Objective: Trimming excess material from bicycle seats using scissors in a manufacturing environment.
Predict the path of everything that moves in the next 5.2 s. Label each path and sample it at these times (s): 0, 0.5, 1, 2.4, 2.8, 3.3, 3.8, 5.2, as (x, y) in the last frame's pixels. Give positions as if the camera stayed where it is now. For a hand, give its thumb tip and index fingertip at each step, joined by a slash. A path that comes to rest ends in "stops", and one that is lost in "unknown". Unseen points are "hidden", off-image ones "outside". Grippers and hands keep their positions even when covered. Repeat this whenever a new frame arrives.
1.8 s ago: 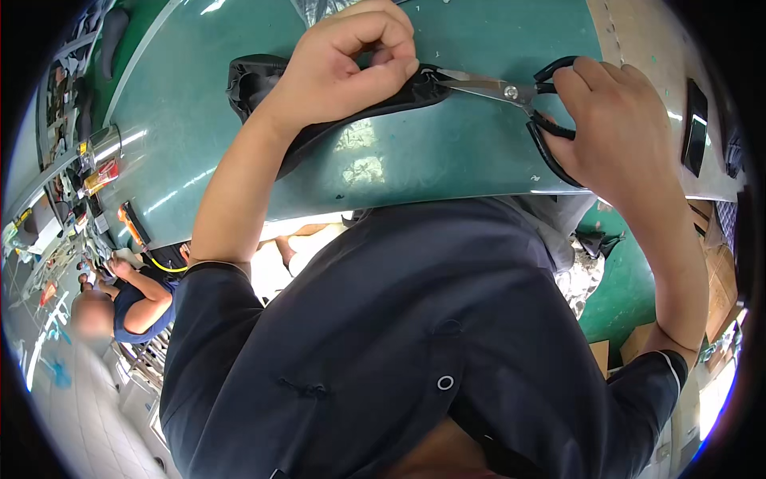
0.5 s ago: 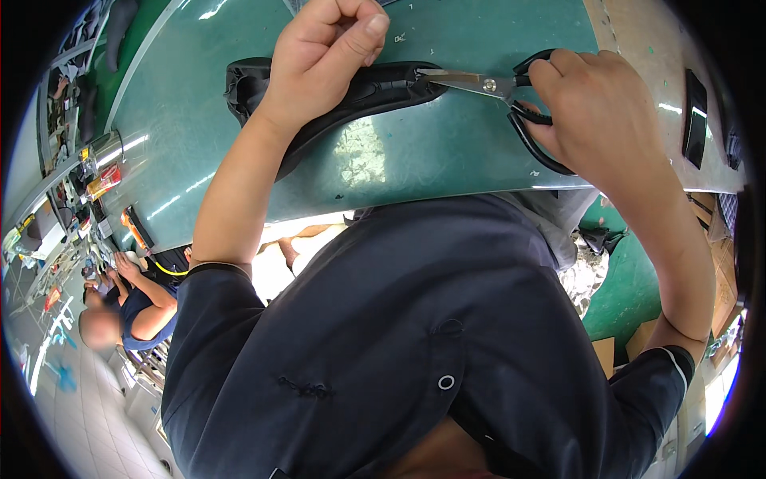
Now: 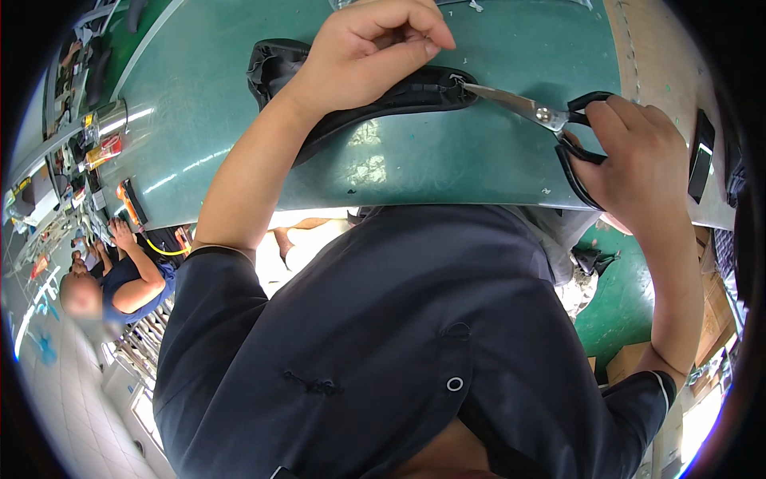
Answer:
black-handled metal scissors: (548, 117) (518, 103) (522, 89) (541, 123) (539, 118) (536, 111) (591, 100) outside
black bicycle seat: (353, 102) (341, 106) (345, 108) (318, 72) (318, 74) (327, 79) (330, 69) hidden
left hand: (430, 53)/(437, 53) (426, 52)/(435, 54) (427, 61)/(441, 54) (453, 122)/(464, 77) (449, 121)/(461, 79) (439, 108)/(455, 97) (443, 111)/(467, 71) (558, 52)/(590, 46)
right hand: (578, 141)/(601, 132) (555, 125)/(570, 104) (583, 100)/(585, 94) (574, 151)/(603, 136) (575, 143)/(604, 131) (564, 127)/(601, 112) (593, 144)/(632, 134) outside

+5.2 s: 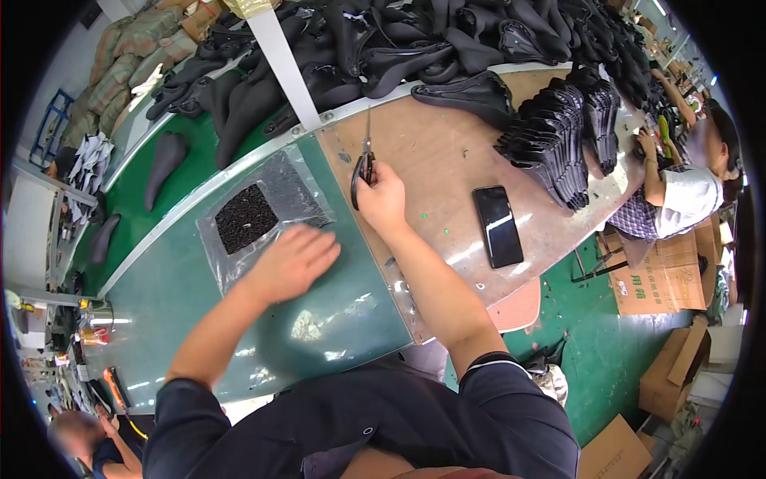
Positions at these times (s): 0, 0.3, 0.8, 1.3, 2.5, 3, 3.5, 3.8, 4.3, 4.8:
black-handled metal scissors: (365, 162) (354, 167) (367, 167) (372, 173) (375, 167) (382, 166) stops
left hand: (316, 268)/(333, 249) (317, 289)/(320, 277) (323, 288)/(322, 278) (327, 291)/(325, 282) unknown
right hand: (354, 176)/(360, 176) (347, 186)/(354, 178) (353, 181)/(363, 178) (356, 182)/(366, 177) (358, 180)/(368, 172) (367, 178)/(373, 173) stops

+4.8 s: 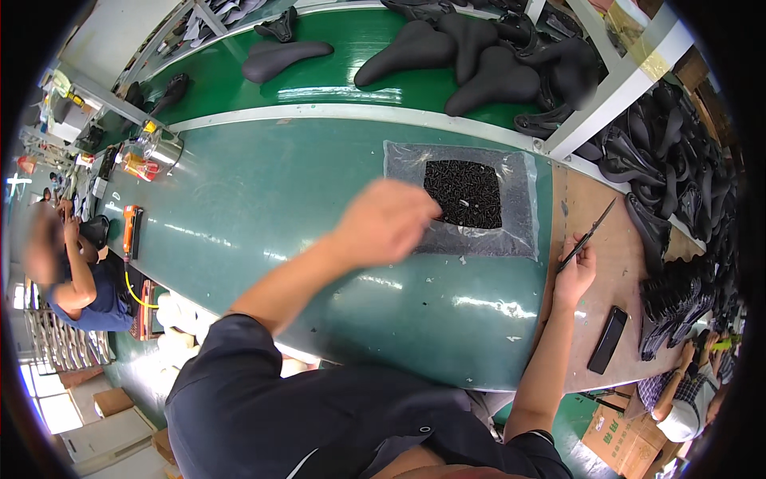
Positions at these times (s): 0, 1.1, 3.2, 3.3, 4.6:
black-handled metal scissors: (584, 239) (575, 229) (498, 362) stops
black bicycle seat: (497, 81) (482, 75) (397, 328) stops
left hand: (418, 224)/(433, 214) (426, 73)/(433, 89) (443, 335)/(452, 333) stops
right hand: (568, 238)/(572, 234) (559, 230)/(561, 229) (508, 381)/(526, 369) (508, 382)/(525, 367) (510, 380)/(525, 360)

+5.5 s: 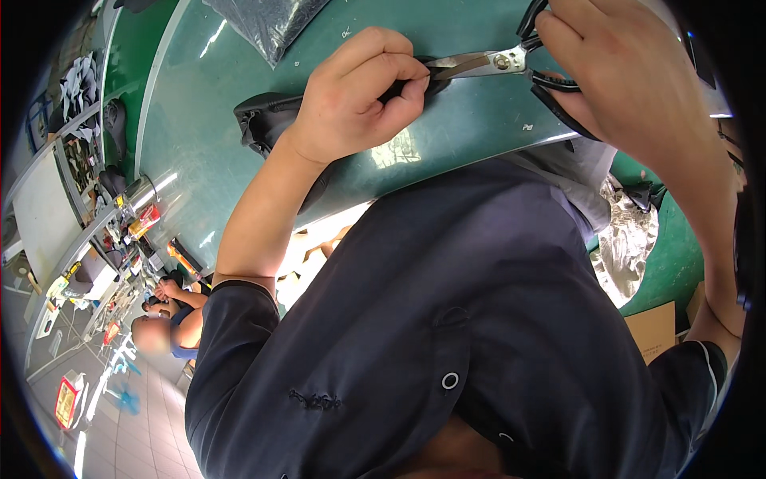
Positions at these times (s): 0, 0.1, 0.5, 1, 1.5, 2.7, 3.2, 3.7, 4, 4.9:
black-handled metal scissors: (512, 61) (510, 58) (498, 55) (556, 52) (575, 85) (491, 62) (496, 65) (498, 61) (467, 59) (482, 53)
black bicycle seat: (290, 120) (289, 118) (288, 117) (287, 116) (286, 119) (287, 117) (287, 120) (275, 125) (271, 125) (326, 129)
left hand: (413, 82)/(415, 76) (415, 80)/(416, 75) (416, 80)/(419, 74) (413, 77)/(415, 72) (411, 90)/(418, 78) (403, 80)/(396, 73) (387, 73)/(382, 71) (377, 83)/(370, 84) (378, 81)/(368, 83) (349, 60)/(344, 64)
right hand: (572, 96)/(580, 61) (575, 91)/(582, 56) (566, 67)/(575, 40) (614, 90)/(638, 69) (618, 115)/(628, 86) (539, 95)/(561, 55) (563, 64)/(567, 44) (550, 96)/(570, 47) (517, 85)/(522, 33) (527, 80)/(543, 34)

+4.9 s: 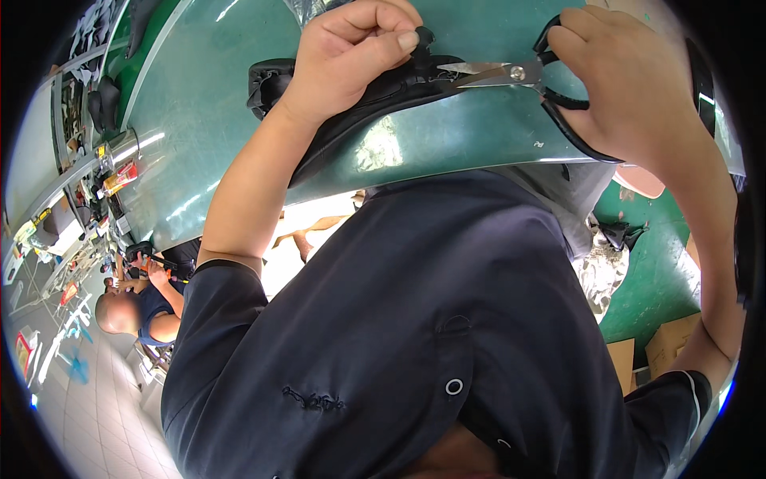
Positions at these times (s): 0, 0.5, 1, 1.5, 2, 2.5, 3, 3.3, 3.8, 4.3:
black-handled metal scissors: (524, 74) (495, 74) outside outside outside outside outside outside outside outside
black bicycle seat: (357, 105) (354, 100) (348, 103) (328, 99) (324, 105) (321, 102) (253, 54) hidden hidden hidden
black scrap of seat cover: (423, 40) (396, 26) (637, 183) hidden hidden hidden hidden hidden hidden hidden
left hand: (401, 44)/(394, 47) (377, 18)/(378, 26) (548, 211)/(599, 187) (435, 118)/(450, 86) (441, 129)/(451, 94) (432, 123)/(453, 94) (399, 60)/outside unknown
right hand: (558, 108)/(583, 73) (540, 87)/(549, 58) (565, 15)/(595, 4) outside outside/(581, 8) outside/(582, 4) outside/(592, 8) outside/(595, 13) (554, 3)/(577, 5) (551, 6)/(577, 9)

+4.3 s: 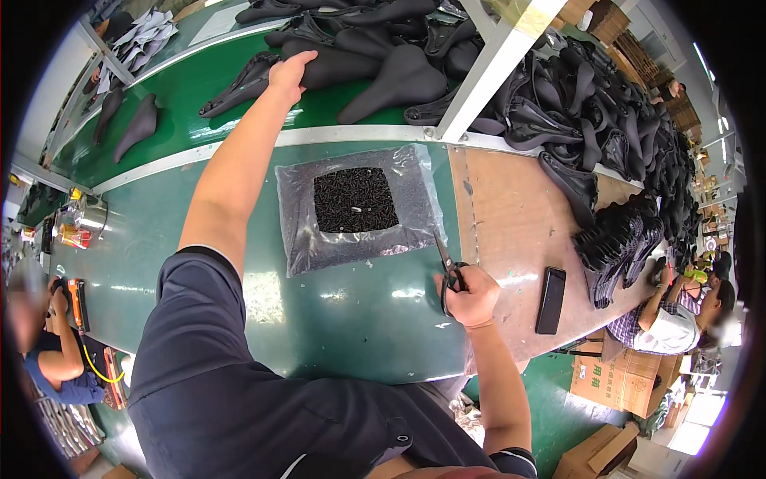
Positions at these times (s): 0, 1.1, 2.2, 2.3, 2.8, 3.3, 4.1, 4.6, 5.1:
black-handled metal scissors: (449, 268) (448, 263) (449, 265) (450, 267) (426, 310) (403, 352) (420, 334) (413, 347) (409, 353)
black bicycle seat: (243, 84) (243, 84) (279, 84) (254, 104) (318, 388) (373, 394) (370, 376) (375, 371) (377, 369)
left hand: (312, 53)/(304, 61) (409, 95)/(419, 56) (249, 87)/(234, 78) (228, 84)/(218, 74) (250, 355)/(287, 263) (331, 384)/(365, 302) (340, 369)/(382, 298) (354, 380)/(378, 290) (363, 390)/(374, 294)
right hand: (439, 277)/(455, 279) (439, 269)/(455, 272) (440, 273)/(455, 277) (440, 273)/(454, 276) (408, 319)/(432, 311) (409, 351)/(429, 343) (433, 332)/(450, 323) (414, 350)/(438, 340) (401, 356)/(430, 345)

